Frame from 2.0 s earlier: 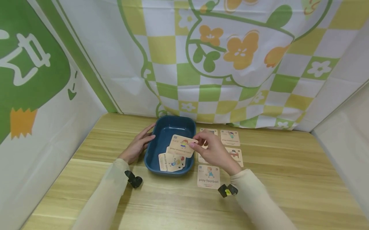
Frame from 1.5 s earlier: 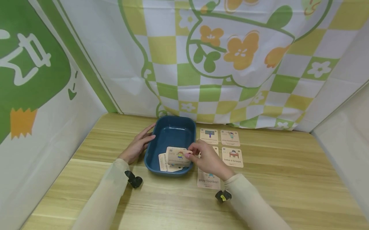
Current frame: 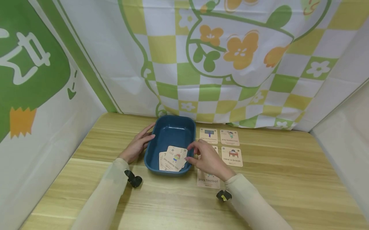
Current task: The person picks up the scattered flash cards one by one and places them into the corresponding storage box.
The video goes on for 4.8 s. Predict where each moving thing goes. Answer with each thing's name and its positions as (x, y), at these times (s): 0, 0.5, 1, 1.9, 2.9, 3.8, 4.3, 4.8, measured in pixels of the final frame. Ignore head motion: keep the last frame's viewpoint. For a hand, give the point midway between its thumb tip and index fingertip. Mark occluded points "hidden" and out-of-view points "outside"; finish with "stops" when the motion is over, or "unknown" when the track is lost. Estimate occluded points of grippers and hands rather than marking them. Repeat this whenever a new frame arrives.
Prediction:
"play football" flash card: (208, 178) (208, 178) (208, 178) (208, 178) (208, 178) (210, 176) (211, 174) (213, 170)
right hand: (182, 154) (186, 154) (205, 155) (206, 170) (207, 175) (209, 173) (211, 169) (213, 167)

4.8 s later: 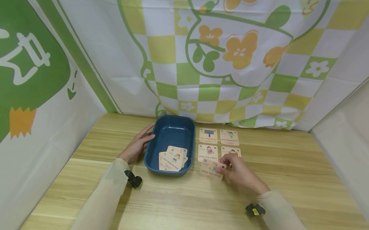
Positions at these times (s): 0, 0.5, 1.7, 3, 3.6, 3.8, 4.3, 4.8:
"play football" flash card: (213, 169) (212, 168) (195, 145) (178, 155) (171, 158) stops
right hand: (213, 167) (211, 167) (194, 144) (180, 152) (182, 151) (183, 151) (197, 150) (215, 152)

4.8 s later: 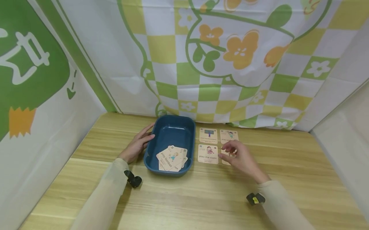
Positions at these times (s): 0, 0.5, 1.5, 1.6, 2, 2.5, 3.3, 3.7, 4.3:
right hand: (215, 152) (225, 153) (229, 156) (229, 156) (229, 156) (232, 154) (234, 154) (233, 153) (229, 150)

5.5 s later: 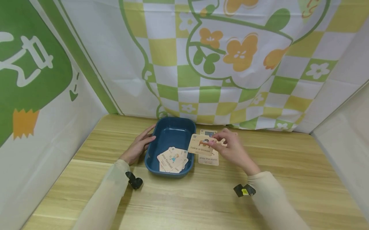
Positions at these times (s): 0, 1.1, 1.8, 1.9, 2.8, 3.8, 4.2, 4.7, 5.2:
"take a break" flash card: (202, 145) (180, 155) (182, 157) (182, 157) (178, 160) stops
right hand: (203, 143) (181, 152) (182, 154) (183, 153) (189, 152) (209, 151) (206, 153) stops

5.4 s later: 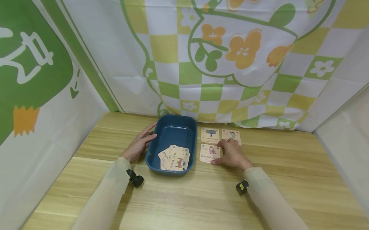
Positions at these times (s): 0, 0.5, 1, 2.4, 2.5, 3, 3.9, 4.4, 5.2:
"play the violin" flash card: (210, 153) (211, 154) (213, 154) (203, 142) (200, 142) (185, 145) (181, 154) (176, 156) (176, 156)
right hand: (209, 153) (211, 152) (213, 152) (203, 141) (199, 142) (185, 145) (183, 151) (186, 150) (205, 147)

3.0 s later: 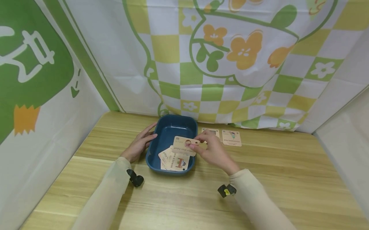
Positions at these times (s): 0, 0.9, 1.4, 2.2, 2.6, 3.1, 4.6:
"play the violin" flash card: (186, 146) (182, 154) (177, 156) stops
right hand: (186, 145) (184, 151) (187, 151) (205, 148) (219, 144) (226, 140) (229, 138)

